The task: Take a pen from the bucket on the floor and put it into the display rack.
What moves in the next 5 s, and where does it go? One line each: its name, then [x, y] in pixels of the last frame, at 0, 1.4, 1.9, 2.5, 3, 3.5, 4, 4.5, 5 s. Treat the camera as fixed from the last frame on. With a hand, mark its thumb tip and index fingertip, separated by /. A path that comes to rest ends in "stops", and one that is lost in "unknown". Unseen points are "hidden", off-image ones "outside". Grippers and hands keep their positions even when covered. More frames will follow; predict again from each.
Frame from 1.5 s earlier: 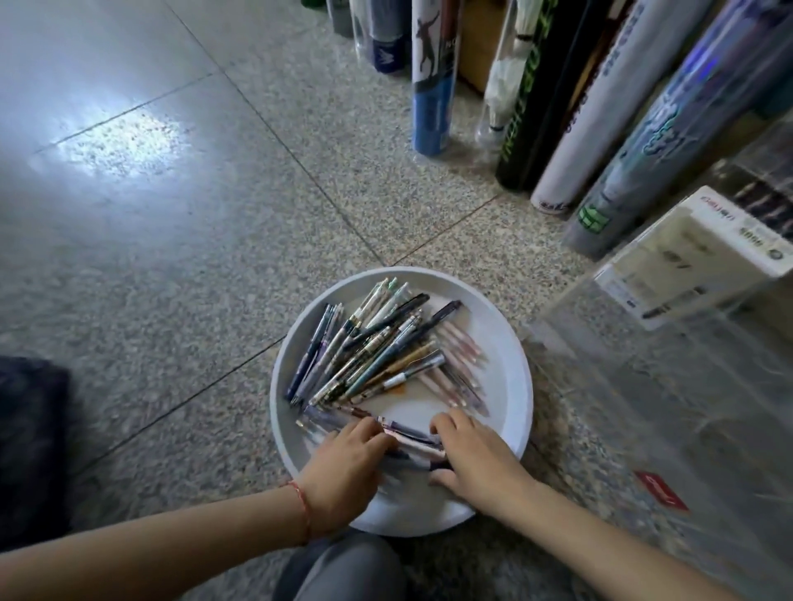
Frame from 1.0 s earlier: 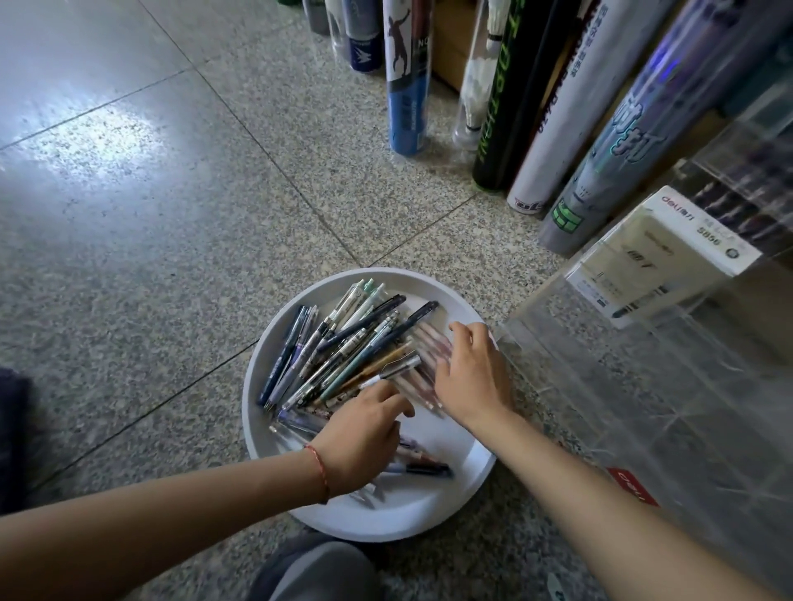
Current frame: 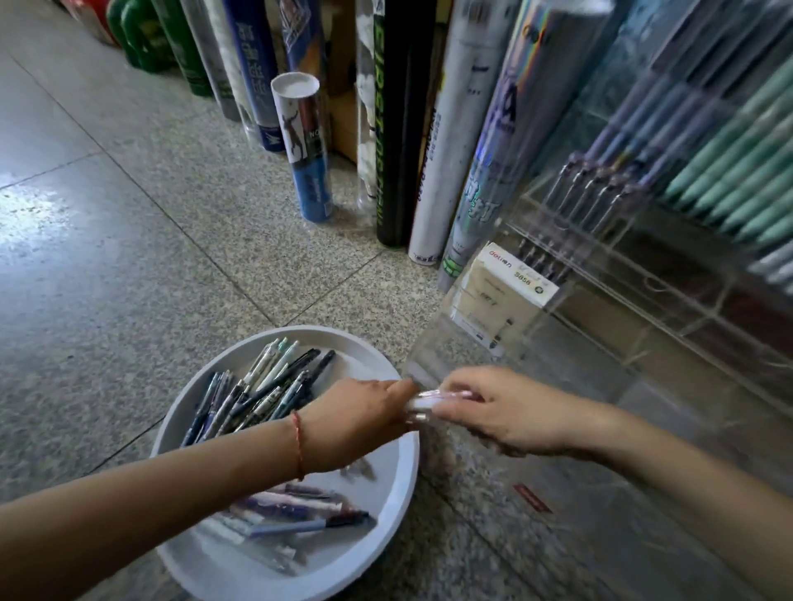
pale pink and white pen: [436, 398] outside [645, 228] [668, 225] [696, 220] stops
pale pink and white pen: hidden [627, 137] [635, 176] [735, 162] outside [664, 229] [663, 233] [662, 238] [661, 243]
pale pink and white pen: hidden [545, 277] [548, 280] [584, 309] [554, 279] [551, 276] [636, 251] outside [683, 237]
left hand: [425, 424]/[408, 407] [620, 174]/[652, 157] [626, 212]/[665, 180] [725, 196]/[747, 232] [662, 205]/[674, 146] [647, 207]/[662, 159] [660, 296]/[686, 223] [726, 201]/[746, 158] [613, 280]/[663, 164]
right hand: [421, 398]/[433, 410] outside [641, 199]/[655, 186] [772, 114]/[714, 102] outside [655, 208]/[678, 205] [648, 202]/[634, 210] outside [712, 176]/[723, 195]

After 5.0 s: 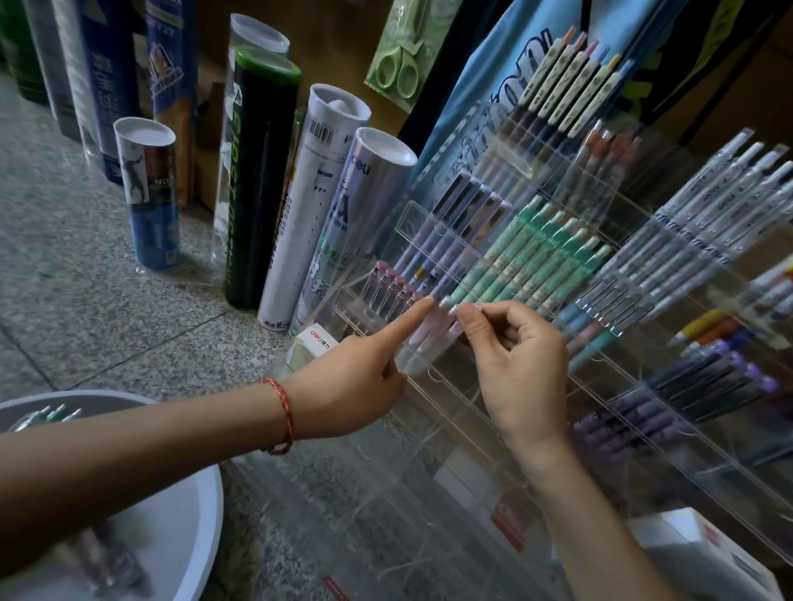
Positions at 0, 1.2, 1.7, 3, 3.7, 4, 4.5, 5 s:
pale pink and white pen: hidden hidden hidden [579, 250] [451, 343] [466, 341] [439, 356] hidden
pale pink and white pen: hidden hidden hidden [390, 258] [424, 264] [428, 268] [428, 270] [468, 337]
left hand: [402, 370]/[437, 282] outside [1, 583]/[62, 545] [392, 284]/[400, 310] [429, 279]/[435, 297] [429, 283]/[428, 299] [426, 290]/[428, 303] [450, 345]/[480, 371]
right hand: [459, 299]/[461, 315] [47, 577]/[88, 541] [102, 562]/[113, 544] [623, 217]/[638, 191] [450, 329]/[469, 325] [483, 307]/[487, 308] [446, 334]/[462, 340] [488, 299]/[475, 278]

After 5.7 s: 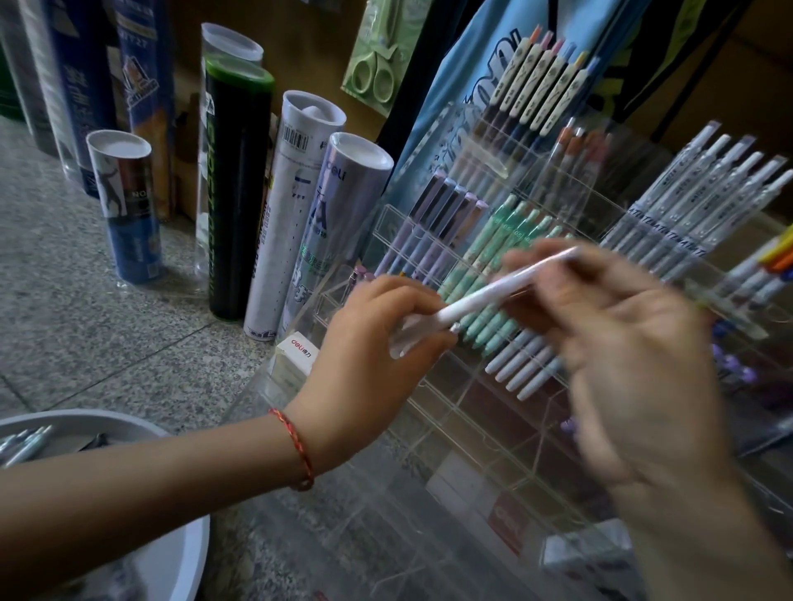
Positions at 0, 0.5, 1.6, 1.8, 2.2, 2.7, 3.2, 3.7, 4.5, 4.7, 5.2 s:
pale pink and white pen: [486, 296] [453, 347] [435, 370] [439, 367] hidden hidden hidden hidden [435, 372] stops
dark purple pen: [114, 557] [114, 557] [114, 557] [114, 557] [114, 557] [114, 557] [104, 543] [117, 537] [183, 564] [208, 555] [340, 398]
purple pen with silver cap: hidden hidden hidden hidden hidden hidden hidden hidden [143, 593] [167, 593] [319, 388]
left hand: [463, 332]/[452, 309] [393, 367]/[435, 285] [385, 369]/[430, 288] [383, 370]/[433, 287] [174, 424]/[206, 404] outside outside outside [152, 595]/[194, 581] [181, 591]/[225, 580] [333, 395]/[359, 397]
right hand: [552, 267]/[538, 242] [458, 315]/[474, 320] [438, 339]/[458, 346] [415, 374]/[453, 364] [348, 334]/[350, 324] outside [92, 569]/[129, 548] [144, 511]/[140, 511] [232, 511]/[218, 479] [248, 500]/[231, 459] [386, 328]/[393, 305]

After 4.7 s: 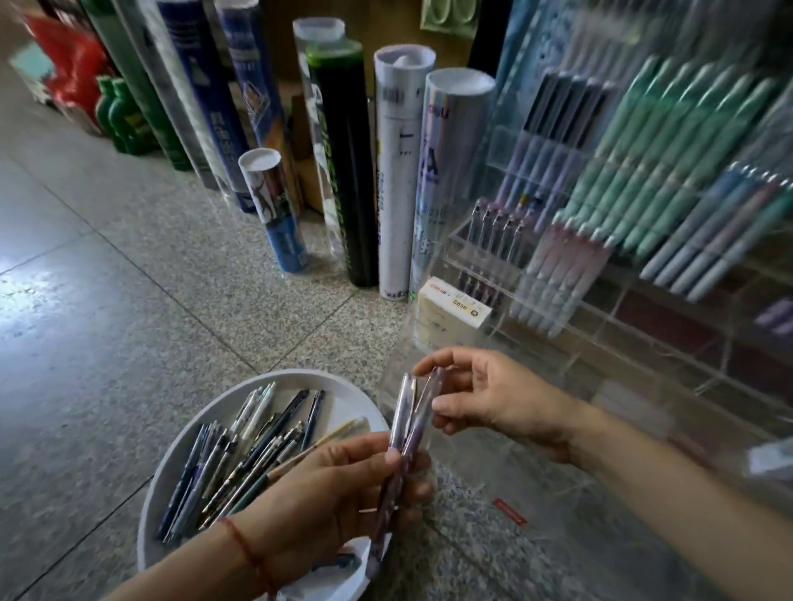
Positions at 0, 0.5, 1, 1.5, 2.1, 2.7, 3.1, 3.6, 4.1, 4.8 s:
dark purple pen: [411, 446] [490, 313] [624, 151] [501, 199] [514, 216] [683, 165] outside hidden outside outside
purple pen with silver cap: [392, 468] [465, 311] [444, 171] [465, 203] [493, 218] [672, 154] outside outside outside hidden
left hand: [401, 468]/[429, 462] [486, 310]/[510, 310] [458, 131]/[476, 167] [475, 180]/[513, 184] [512, 186]/[557, 196] [720, 129]/[764, 138] outside outside outside outside
right hand: [429, 410]/[409, 379] [523, 242]/[526, 219] [677, 93]/[715, 40] [540, 113]/[531, 87] [562, 129]/[549, 112] [781, 24]/outside outside unknown

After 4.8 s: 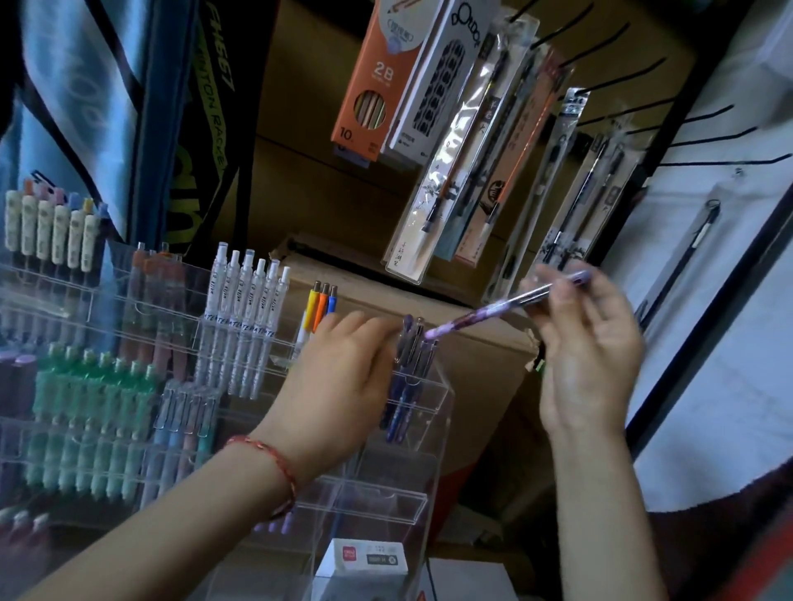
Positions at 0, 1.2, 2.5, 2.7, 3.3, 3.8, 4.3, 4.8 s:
purple pen with silver cap: [508, 305] [456, 331] [415, 379] stops
left hand: [389, 331]/[404, 318] [401, 343]/[418, 288] [308, 349]/[352, 323] [45, 435]/[83, 446] unknown
right hand: [549, 286]/[560, 262] [452, 317]/[455, 296] [438, 339]/[461, 250] [206, 315]/[195, 273] unknown

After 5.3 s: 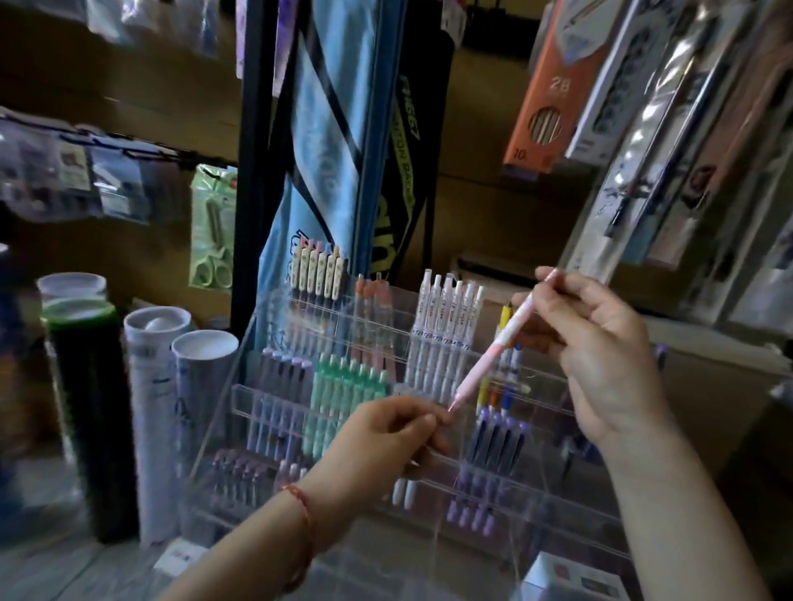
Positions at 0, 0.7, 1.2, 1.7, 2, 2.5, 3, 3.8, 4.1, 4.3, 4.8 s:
white pen with bright pink grip: [502, 341] [412, 433] [331, 505] [339, 521] stops
left hand: [426, 416]/[453, 426] [268, 417]/[305, 414] [258, 476]/[297, 435] [200, 511]/[243, 466] outside outside outside outside outside outside outside
right hand: [534, 286]/[532, 265] [437, 369]/[435, 361] [321, 475]/[327, 472] [331, 519]/[336, 449] outside outside outside outside outside outside outside

